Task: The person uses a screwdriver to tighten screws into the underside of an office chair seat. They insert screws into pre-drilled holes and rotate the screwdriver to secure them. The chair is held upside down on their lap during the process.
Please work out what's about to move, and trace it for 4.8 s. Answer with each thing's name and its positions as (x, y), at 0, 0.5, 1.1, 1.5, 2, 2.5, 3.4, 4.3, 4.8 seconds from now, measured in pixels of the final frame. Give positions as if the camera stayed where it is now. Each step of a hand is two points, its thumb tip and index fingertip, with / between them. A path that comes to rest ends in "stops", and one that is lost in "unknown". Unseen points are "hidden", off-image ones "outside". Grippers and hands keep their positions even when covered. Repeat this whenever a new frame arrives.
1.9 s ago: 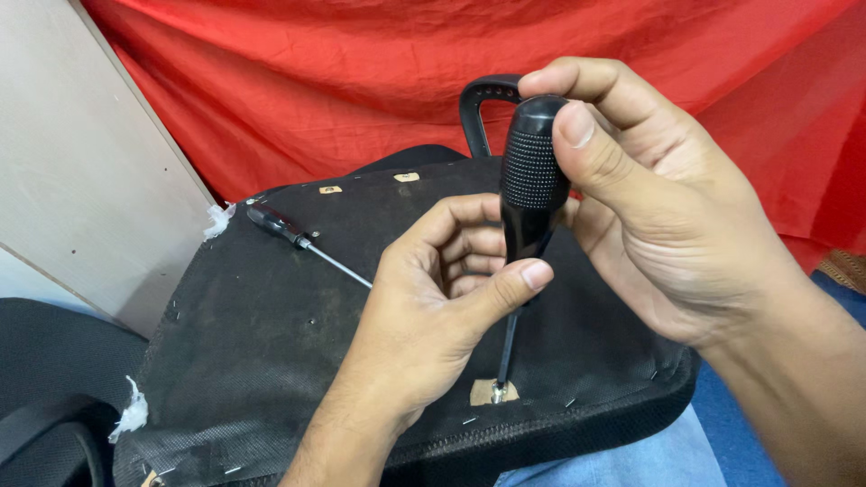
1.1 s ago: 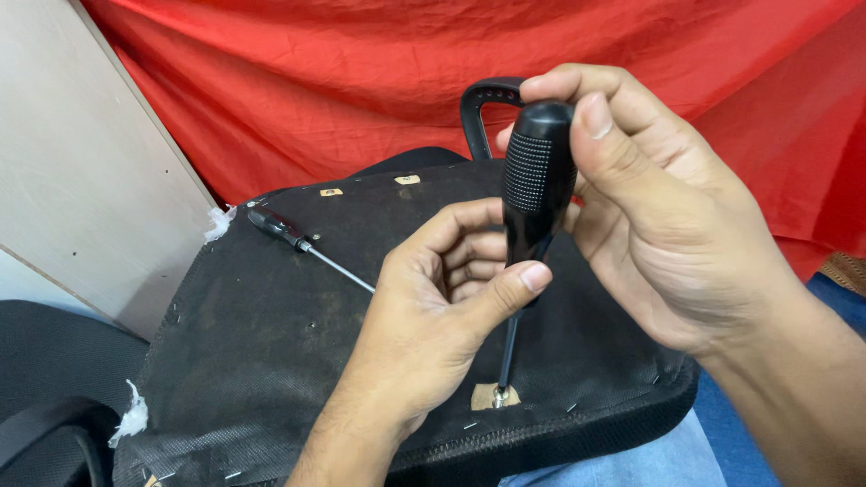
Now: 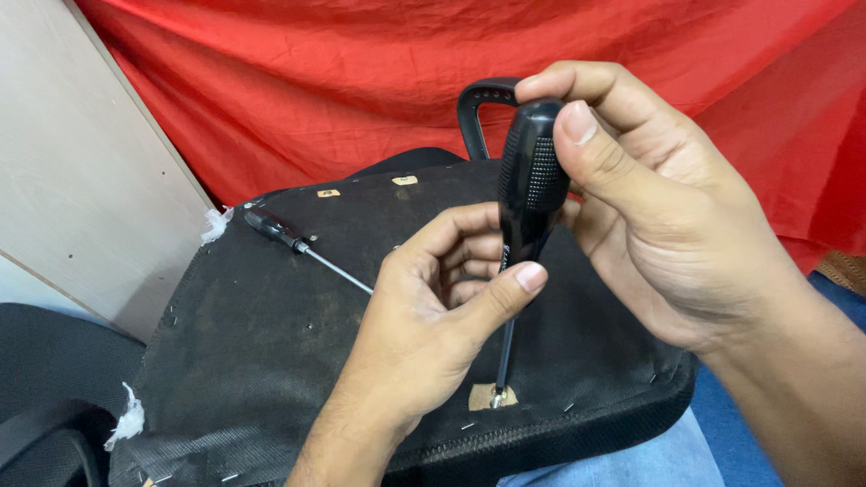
left hand: (540, 276)/(528, 220) (529, 270)/(523, 214) (513, 262)/(523, 209) (533, 268)/(521, 223) (526, 264)/(529, 223) (541, 275)/(519, 233) (539, 272)/(528, 225) (524, 265)/(523, 210) (540, 270)/(516, 221)
right hand: (577, 113)/(531, 102) (592, 97)/(535, 84) (574, 118)/(523, 88) (574, 118)/(533, 98) (593, 111)/(541, 76) (573, 116)/(531, 99) (576, 114)/(533, 97) (578, 114)/(526, 97) (573, 121)/(531, 98)

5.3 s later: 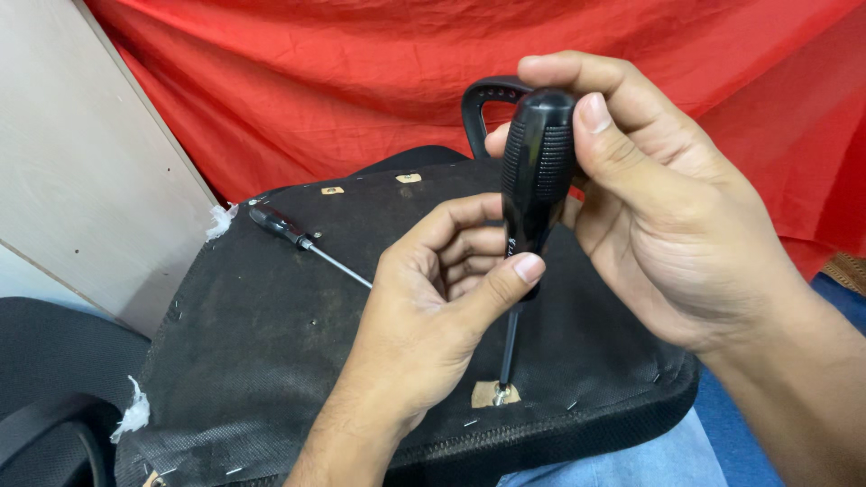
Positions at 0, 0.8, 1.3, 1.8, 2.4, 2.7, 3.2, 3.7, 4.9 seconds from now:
left hand: (538, 266)/(523, 212) (538, 267)/(527, 217) (549, 270)/(536, 220) (550, 265)/(529, 213) (536, 265)/(531, 205) (546, 271)/(524, 211) (543, 263)/(540, 203) (547, 267)/(534, 212) (543, 259)/(524, 208)
right hand: (592, 99)/(532, 69) (595, 102)/(534, 70) (589, 107)/(541, 92) (609, 86)/(538, 82) (622, 90)/(550, 75) (614, 82)/(556, 78) (616, 97)/(555, 84) (606, 99)/(555, 87) (613, 83)/(554, 75)

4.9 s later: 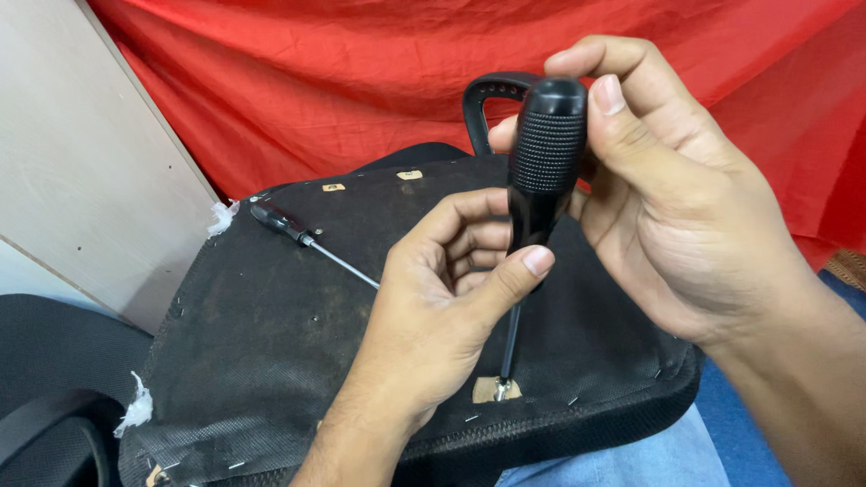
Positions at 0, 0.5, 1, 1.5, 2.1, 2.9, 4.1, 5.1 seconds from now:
left hand: (545, 257)/(527, 206) (539, 259)/(540, 203) (564, 267)/(541, 206) (544, 258)/(524, 197) (532, 251)/(536, 190) (544, 260)/(532, 205) (556, 263)/(529, 228) (553, 253)/(539, 217)
right hand: (616, 79)/(556, 71) (604, 85)/(526, 78) (593, 102)/(561, 80) (611, 85)/(543, 60) (605, 89)/(526, 85) (620, 89)/(547, 77) (588, 108)/(551, 82) (584, 123)/(551, 67)

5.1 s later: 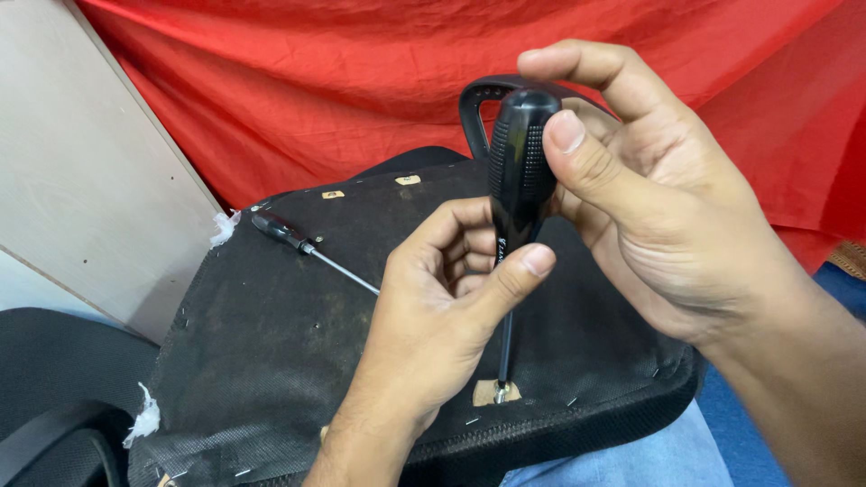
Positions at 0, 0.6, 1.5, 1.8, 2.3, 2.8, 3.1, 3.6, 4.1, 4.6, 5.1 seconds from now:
large black-handled Phillips screwdriver: (517, 235) (523, 233) (520, 227) (527, 230) (533, 217) (541, 184) (539, 175) (548, 173) (535, 216) (538, 281) (538, 255)
long silver screw: (501, 392) (503, 391) (494, 386) (497, 384) (499, 382) (474, 320) (462, 298) (449, 277) (432, 289) hidden hidden
left hand: (544, 254)/(530, 219) (550, 260)/(522, 223) (532, 266)/(509, 218) (516, 396)/(512, 321) (502, 380)/(501, 365) (477, 299)/(475, 308) (461, 274)/(464, 281) (441, 269)/(439, 260) (438, 267)/(434, 270) (421, 277)/(422, 267) (431, 276)/(421, 260)
right hand: (567, 127)/(534, 72) (551, 124)/(523, 81) (553, 130)/(523, 90) (557, 129)/(533, 94) (582, 102)/(554, 75) (623, 70)/(619, 51) (598, 90)/(610, 38) (600, 99)/(610, 83) (588, 123)/(574, 134) (558, 180)/(556, 180) (558, 181)/(573, 130)

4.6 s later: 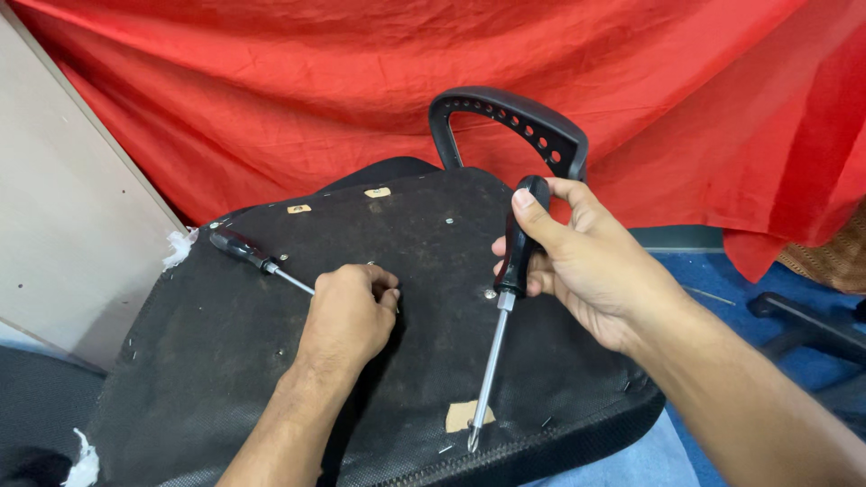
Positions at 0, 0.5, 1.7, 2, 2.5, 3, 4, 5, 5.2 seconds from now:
large black-handled Phillips screwdriver: (507, 294) (506, 268) (527, 212) (526, 211) (511, 210) (513, 208) (509, 212) stops
left hand: (392, 292)/(393, 281) (402, 290)/(391, 274) (425, 308)/(426, 300) (431, 300)/(434, 285) (508, 224)/(509, 190) (525, 235)/(499, 213) (527, 232)/(510, 211) (521, 224)/(512, 213) (529, 225)/(502, 214)
right hand: (522, 193)/(522, 192) (522, 194)/(536, 143) (534, 195)/(588, 83) (537, 193)/(586, 84) (523, 203)/(543, 82) (538, 174)/(559, 106) (531, 169)/(533, 113) (523, 161)/(511, 97) (521, 160)/(515, 106)

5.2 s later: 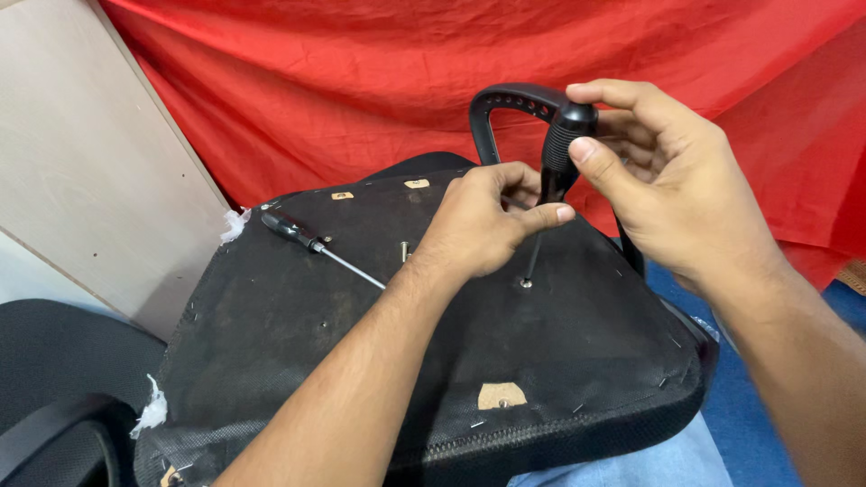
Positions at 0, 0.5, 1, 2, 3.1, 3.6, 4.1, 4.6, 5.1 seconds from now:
left hand: (574, 215)/(546, 204) (563, 215)/(555, 192) (572, 220)/(562, 186) (570, 223)/(541, 215) (563, 220)/(557, 203) (566, 224)/(557, 197) (570, 226)/(542, 216) (565, 219)/(549, 203) (561, 214)/(554, 187)
right hand: (574, 147)/(571, 94) (583, 139)/(574, 97) (580, 141)/(567, 108) (566, 145)/(555, 108) (590, 128)/(576, 109) (572, 139)/(553, 113) (569, 140)/(567, 112) (574, 135)/(560, 107) (578, 134)/(560, 103)

